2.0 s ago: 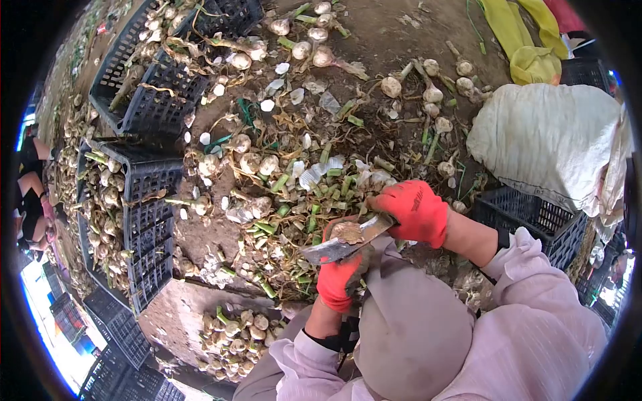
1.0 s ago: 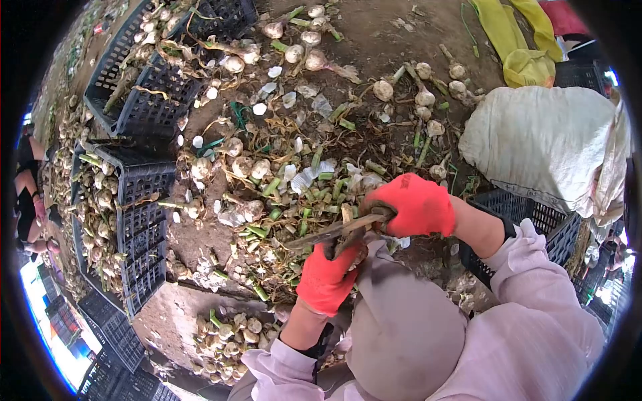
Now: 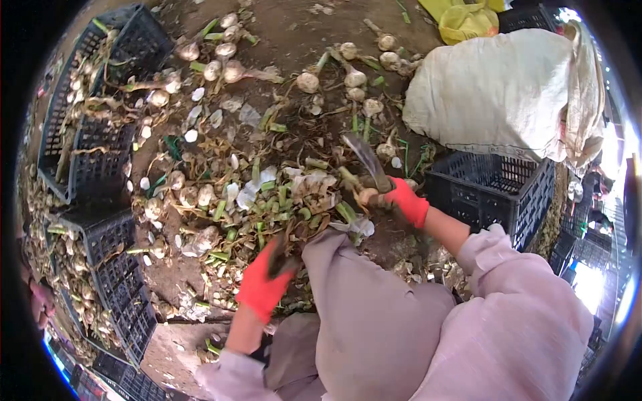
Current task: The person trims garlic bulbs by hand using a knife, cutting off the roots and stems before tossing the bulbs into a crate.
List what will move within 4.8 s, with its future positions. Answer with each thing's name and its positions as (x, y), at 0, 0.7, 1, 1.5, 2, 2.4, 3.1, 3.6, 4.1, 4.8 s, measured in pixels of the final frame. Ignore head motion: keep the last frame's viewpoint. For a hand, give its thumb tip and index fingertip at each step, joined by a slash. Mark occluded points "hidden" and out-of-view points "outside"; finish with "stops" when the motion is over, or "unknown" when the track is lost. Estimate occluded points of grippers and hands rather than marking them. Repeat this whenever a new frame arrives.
curved knife: (369, 162) (276, 269) (294, 266) (302, 284) (299, 179) (300, 232) (438, 144) (393, 133) (325, 198) (335, 89)
garlic bulb: (368, 196) (283, 240) (287, 257) (294, 259) (298, 267) (291, 263) (241, 304) hidden hidden hidden
garlic bulb: (407, 187) (407, 187) (407, 187) (407, 187) (407, 187) (407, 187) (407, 187) (358, 197) (294, 228) (275, 236)
left hand: (298, 268)/(280, 240) (313, 250)/(285, 221) (329, 277)/(299, 240) (327, 277)/(292, 236) (329, 281)/(290, 241) (316, 271)/(293, 237) (255, 312)/(235, 296) (287, 252)/(280, 233) (299, 228)/(295, 219) (236, 217)/(262, 212)
right hand: (375, 202)/(366, 187) (326, 244)/(311, 227) (332, 227)/(318, 214) (339, 243)/(321, 229) (335, 227)/(314, 207) (320, 245)/(303, 230) (429, 174)/(433, 163) (382, 172)/(381, 156) (341, 202)/(337, 184) (349, 99)/(350, 86)

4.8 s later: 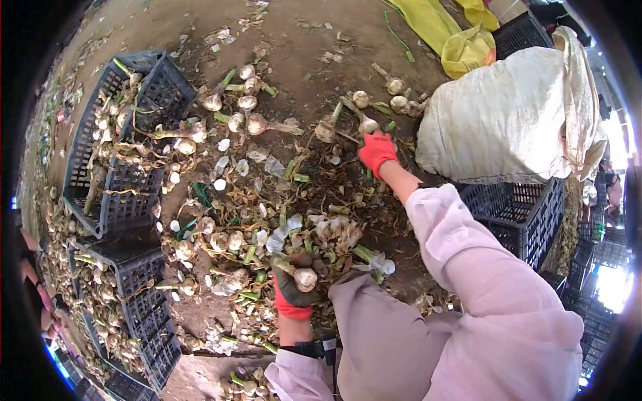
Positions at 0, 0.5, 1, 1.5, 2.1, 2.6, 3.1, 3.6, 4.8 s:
curved knife: (351, 138) (312, 190) (414, 69) (390, 83) (251, 58) (207, 126) (197, 160) (376, 127) (302, 224)
garlic bulb: (305, 279) (292, 285) (117, 304) hidden hidden hidden hidden hidden hidden
garlic bulb: hidden hidden hidden hidden hidden hidden hidden (344, 203) (292, 286)
garlic bulb: (324, 131) (324, 131) (324, 131) (324, 131) (248, 181) hidden hidden hidden hidden
garlic bulb: (368, 125) (368, 125) (368, 125) (368, 125) (274, 198) hidden hidden hidden hidden
garlic bulb: (394, 86) (394, 86) (394, 86) (377, 110) hidden hidden hidden hidden hidden
garlic bulb: (256, 124) (256, 124) (256, 124) (256, 124) (256, 124) (203, 193) hidden hidden hidden
left hand: (269, 263)/(293, 258) (278, 262)/(293, 237) (98, 282)/(103, 275) (89, 261)/(76, 259) (107, 243)/(87, 242) (108, 241)/(89, 245) (113, 246)/(90, 244) (248, 274)/(248, 259) (315, 288)/(278, 270)
right hand: (365, 148)/(365, 134) (332, 239)/(306, 221) (412, 89)/(411, 85) (390, 95)/(386, 94) (261, 73)/(257, 65) (225, 142)/(215, 140) (209, 178)/(194, 162) (379, 177)/(362, 161) (332, 253)/(321, 241)

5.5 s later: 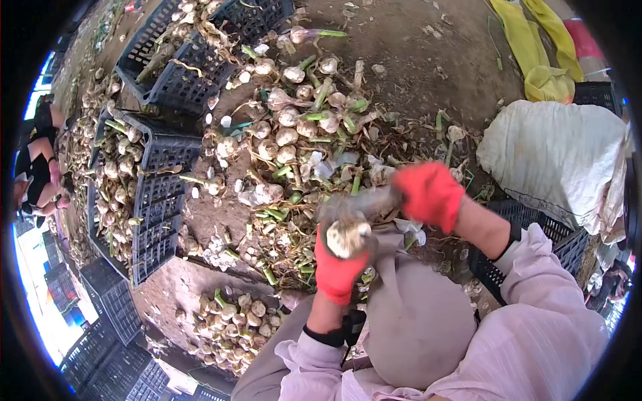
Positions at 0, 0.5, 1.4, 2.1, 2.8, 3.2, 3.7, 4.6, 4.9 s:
curved knife: (359, 204) (342, 242) (396, 158) (365, 208) (351, 86) (312, 111) (345, 50) (364, 130) (354, 171)
garlic bulb: (348, 238) (348, 222) (346, 244) (356, 240) hidden hidden hidden hidden hidden
garlic bulb: hidden hidden hidden hidden hidden hidden (271, 121) (333, 174) (336, 204)
left hand: (372, 241)/(346, 216) (376, 233)/(327, 207) (370, 246)/(323, 223) (374, 262)/(383, 236) (243, 348)/(229, 334) (305, 227)/(298, 213) (257, 108)/(281, 114) (360, 189)/(313, 143) (365, 213)/(329, 182)
right hand: (406, 193)/(401, 174) (391, 236)/(391, 217) (409, 205)/(399, 189) (405, 204)/(393, 194) (368, 108)/(368, 88) (342, 137)/(341, 112) (352, 87)/(347, 69) (355, 160)/(335, 163) (392, 185)/(377, 164)

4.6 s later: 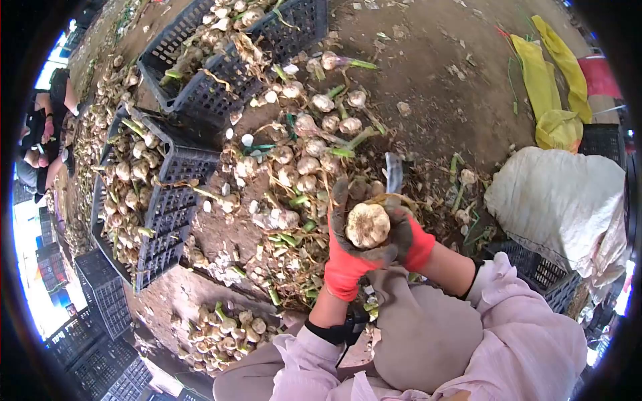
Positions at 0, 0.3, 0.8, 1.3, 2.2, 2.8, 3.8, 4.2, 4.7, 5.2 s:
curved knife: (393, 178) (378, 215) (361, 258) (361, 268) (388, 222) (383, 200) (346, 270) (416, 201) (382, 232) (362, 214)
garlic bulb: (367, 225) (360, 247) (356, 250) (358, 255) (368, 249) hidden hidden hidden hidden hidden
garlic bulb: (354, 193) (354, 193) (354, 193) (354, 193) (354, 193) (355, 193) (353, 255) (367, 267) hidden hidden
garlic bulb: (288, 220) (288, 220) (288, 220) (288, 220) (288, 220) (288, 220) (288, 220) (288, 220) (288, 220) (299, 233)
left hand: (392, 242)/(349, 190) (386, 258)/(356, 225) (378, 266)/(357, 234) (379, 272)/(354, 237) (379, 273)/(385, 241) (270, 341)/(262, 321) (368, 269)/(365, 250) (383, 278)/(363, 238) (358, 313)/(366, 298) (284, 229)/(291, 207)
right hand: (381, 206)/(362, 207) (411, 232)/(400, 211) (402, 250)/(389, 231) (399, 259)/(396, 246) (418, 231)/(403, 217) (392, 214)/(388, 192) (388, 261)/(383, 247) (416, 212)/(412, 200) (410, 232)/(407, 223) (400, 232)/(397, 217)

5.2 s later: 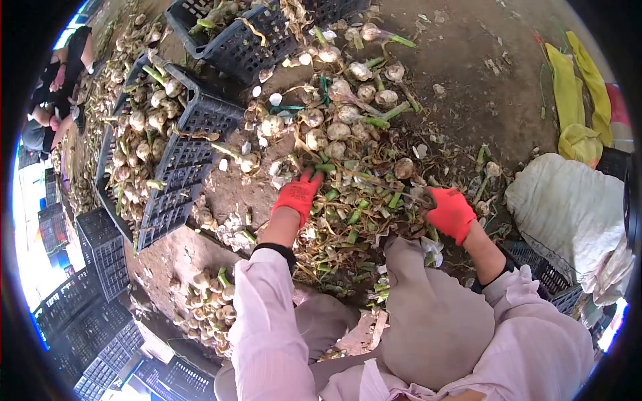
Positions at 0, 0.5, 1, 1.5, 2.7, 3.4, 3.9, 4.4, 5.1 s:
curved knife: (391, 187) (355, 224) (349, 248) (433, 182) (399, 163) (374, 234) (397, 188) (396, 208) (482, 190)
garlic bulb: (325, 199) (343, 219) (356, 230) (363, 252) hidden hidden hidden hidden hidden
garlic bulb: (404, 168) (404, 168) (404, 168) (404, 168) (407, 167) (368, 221) (370, 241) (383, 237) hidden
left hand: (305, 195)/(315, 173) (357, 236)/(336, 205) (381, 249)/(379, 229) (390, 270)/(365, 222) (283, 311)/(269, 292) (395, 244)/(388, 212) (393, 248)/(373, 223) (393, 249)/(388, 206) (255, 302)/(244, 277)
right hand: (428, 211)/(426, 196) (398, 225)/(391, 205) (398, 242)/(395, 227) (435, 193)/(433, 184) (416, 180)/(411, 161) (420, 233)/(410, 216) (434, 202)/(429, 192) (420, 236)/(405, 214) (475, 199)/(476, 187)

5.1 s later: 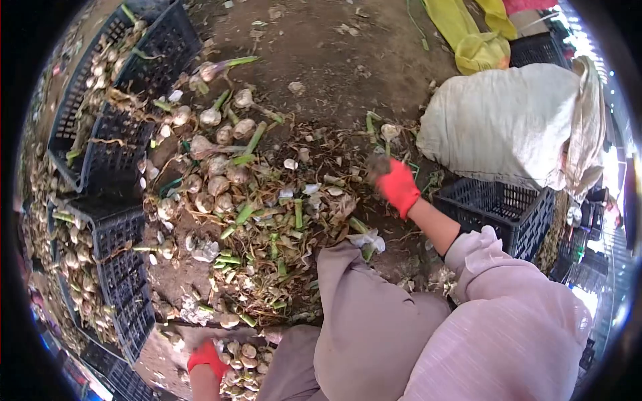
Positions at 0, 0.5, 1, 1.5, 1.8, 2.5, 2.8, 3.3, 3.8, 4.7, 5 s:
curved knife: (379, 162) (294, 184) (268, 285) (306, 177) (273, 230) (358, 204) (393, 163) (285, 170) (328, 153) (261, 246) (265, 268)
garlic bulb: (390, 131) (299, 192) (274, 263) (272, 297) (280, 264) hidden hidden hidden hidden hidden hidden
garlic bulb: (393, 176) (393, 176) (393, 176) (393, 176) (393, 176) (393, 176) (344, 192) (264, 219) (68, 126) hidden hidden
garlic bulb: (201, 147) (201, 147) (201, 147) (201, 147) (201, 147) (201, 147) (201, 147) (201, 147) (201, 147) (254, 230) (262, 246)
left hand: (234, 364)/(215, 347) (298, 233)/(281, 211) (307, 275)/(287, 254) (304, 296)/(261, 266) (312, 278)/(262, 239) (267, 314)/(252, 297) (263, 344)/(240, 330) (264, 229)/(248, 209) (115, 135)/(128, 135) (270, 251)/(239, 222) (289, 255)/(252, 225)
right hand: (374, 177)/(373, 163) (312, 203)/(302, 178) (310, 265)/(297, 252) (329, 202)/(317, 190) (300, 261)/(279, 246) (364, 216)/(355, 203) (397, 185)/(393, 167) (307, 229)/(271, 214) (331, 191)/(315, 178) (309, 211)/(285, 194) (308, 235)/(295, 221)

